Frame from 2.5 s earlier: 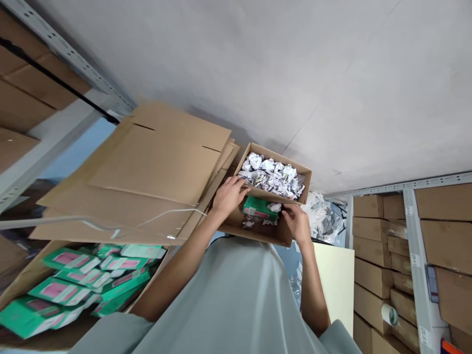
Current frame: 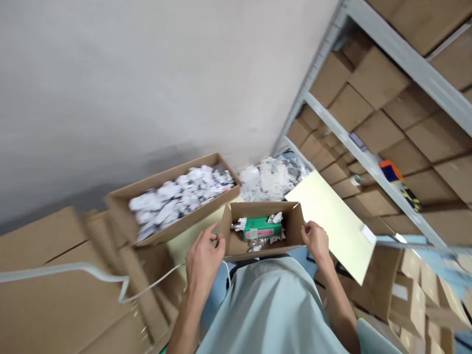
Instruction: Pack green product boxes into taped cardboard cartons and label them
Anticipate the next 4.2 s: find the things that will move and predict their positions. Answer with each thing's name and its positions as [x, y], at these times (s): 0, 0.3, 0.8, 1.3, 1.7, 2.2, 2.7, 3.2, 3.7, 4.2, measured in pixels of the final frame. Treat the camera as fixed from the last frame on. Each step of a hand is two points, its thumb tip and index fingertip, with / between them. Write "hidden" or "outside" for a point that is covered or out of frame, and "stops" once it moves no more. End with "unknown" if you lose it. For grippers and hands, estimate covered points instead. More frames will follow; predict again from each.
small cardboard carton: [261, 230] [310, 225] [348, 219] [350, 212] [344, 216] [346, 215] [345, 215] [342, 215] [338, 215] [342, 213]
left hand: [218, 234]/[217, 224] [288, 212]/[289, 205] [339, 202]/[339, 198] [343, 197]/[341, 194] [345, 212]/[341, 210] [345, 204]/[348, 190] [341, 205]/[339, 205] [336, 201]/[331, 192] [331, 201]/[327, 193] [338, 202]/[342, 191]
right hand: [304, 227]/[304, 231] [343, 241]/[340, 245] [374, 242]/[369, 245] [376, 231]/[368, 232] [358, 227]/[355, 226] [357, 233]/[366, 226] [361, 233]/[367, 228] [364, 228]/[362, 229] [359, 229]/[360, 229] [365, 223]/[365, 221]

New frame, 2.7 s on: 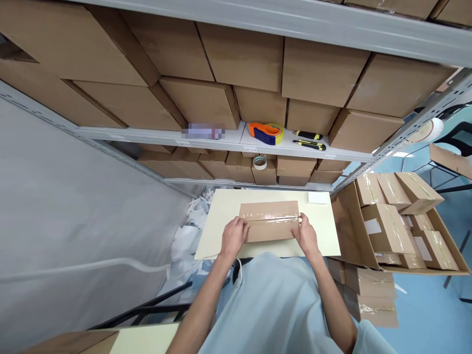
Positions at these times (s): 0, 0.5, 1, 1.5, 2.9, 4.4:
orange and blue tape dispenser: [265, 133] [265, 133] [265, 133] [265, 133] [267, 184] [278, 229]
left hand: [246, 224]/[247, 225] [246, 218]/[236, 210] [246, 218]/[238, 210] [250, 215]/[248, 196] [263, 205]/[264, 197] [253, 229]/[258, 218]
right hand: [295, 228]/[298, 214] [297, 216]/[297, 217] [296, 218]/[296, 217] [292, 212]/[291, 209] [265, 200]/[267, 195] [273, 250]/[274, 235]

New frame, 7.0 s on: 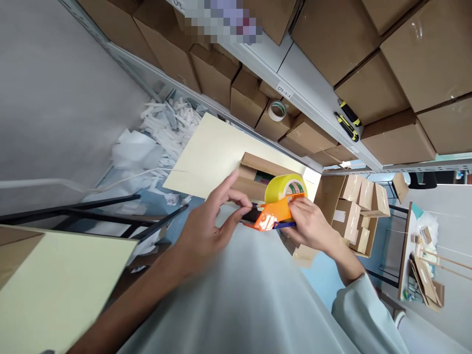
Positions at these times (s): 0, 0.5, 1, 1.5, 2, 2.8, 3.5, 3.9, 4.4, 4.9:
orange and blue tape dispenser: [279, 205] [283, 198] [273, 178] [271, 176] [270, 175] [263, 178] [266, 181] [285, 185] [326, 198] [328, 200]
left hand: [247, 208]/[238, 167] [234, 179]/[218, 156] [230, 172]/[219, 152] [231, 173]/[227, 160] [231, 168]/[227, 158] [235, 175]/[225, 164] [241, 172]/[239, 172] [240, 173]/[236, 171] [241, 173]/[238, 171] [243, 173]/[242, 171]
right hand: [276, 226]/[279, 219] [287, 213]/[291, 207] [277, 189]/[282, 188] [273, 185]/[279, 187] [272, 184]/[279, 186] [260, 187]/[271, 190] [261, 192]/[273, 192] [280, 195]/[288, 197] [330, 208]/[331, 210] [329, 208]/[330, 208]

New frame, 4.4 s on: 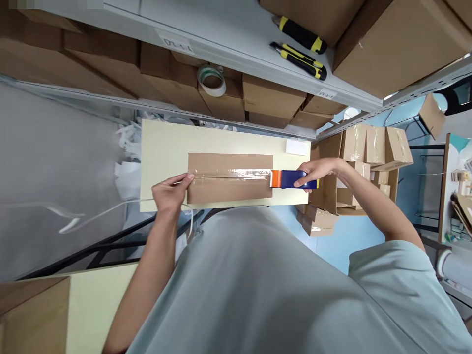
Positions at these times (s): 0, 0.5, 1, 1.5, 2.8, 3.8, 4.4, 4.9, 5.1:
orange and blue tape dispenser: [293, 179] [305, 176] [292, 179] [297, 165] [216, 13] stops
left hand: [193, 176]/[190, 175] [196, 175]/[193, 174] [197, 176]/[192, 172] [210, 168]/[204, 151] [191, 178]/[171, 164] [200, 170]/[191, 163] [224, 192]/[221, 171] unknown
right hand: [296, 193]/[306, 191] [307, 187]/[313, 184] [289, 188]/[295, 186] [294, 173]/[299, 166] [280, 165]/[285, 149] [273, 173]/[283, 165] [254, 186]/[260, 170] [265, 171]/[270, 166] [264, 171]/[270, 162]

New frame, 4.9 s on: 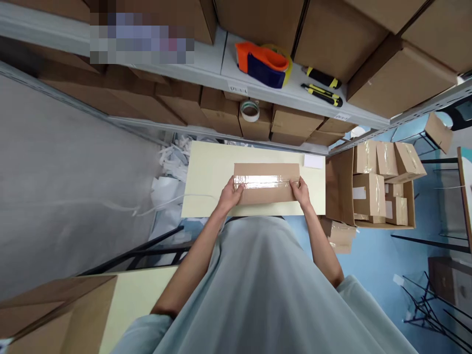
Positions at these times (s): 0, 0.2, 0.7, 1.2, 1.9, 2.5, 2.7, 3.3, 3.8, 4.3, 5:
small cardboard carton: [266, 183] [264, 178] [255, 173] [257, 179] [251, 175] stops
white adhesive label: [313, 160] [313, 160] [313, 160] [313, 160] [313, 160] [313, 160] [311, 160] [312, 158] [300, 158] [299, 159] [305, 167]
right hand: [291, 178]/[293, 174] [291, 178]/[294, 171] [283, 194]/[286, 190] [276, 201]/[284, 197] [301, 186]/[309, 176] [319, 165]/[320, 165] [318, 164]/[317, 165] [319, 161]/[314, 165] [307, 160]/[304, 155] [306, 162]/[303, 153] [306, 154]/[304, 153]

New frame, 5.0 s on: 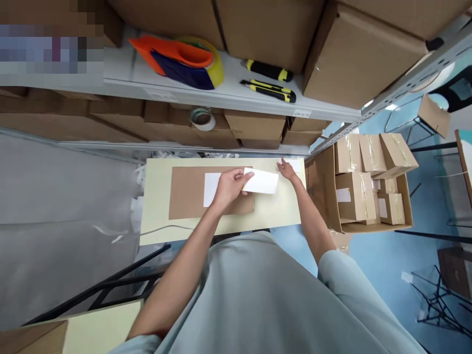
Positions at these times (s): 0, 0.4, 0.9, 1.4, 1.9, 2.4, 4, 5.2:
white adhesive label: [260, 181] [213, 216] [137, 202] [56, 222] [50, 216] [98, 241] [56, 221] [191, 234]
left hand: [256, 173]/[250, 179] [219, 199]/[218, 201] [129, 232]/[154, 207] [65, 253]/[97, 227] [59, 256]/[91, 243] [93, 239]/[116, 234] unknown
right hand: [276, 160]/[277, 158] [230, 215]/[239, 216] [172, 212]/[195, 216] [120, 224]/[158, 224] [117, 215]/[151, 219] [134, 215]/[160, 208] [118, 227]/[144, 224] [219, 222]/[221, 224]

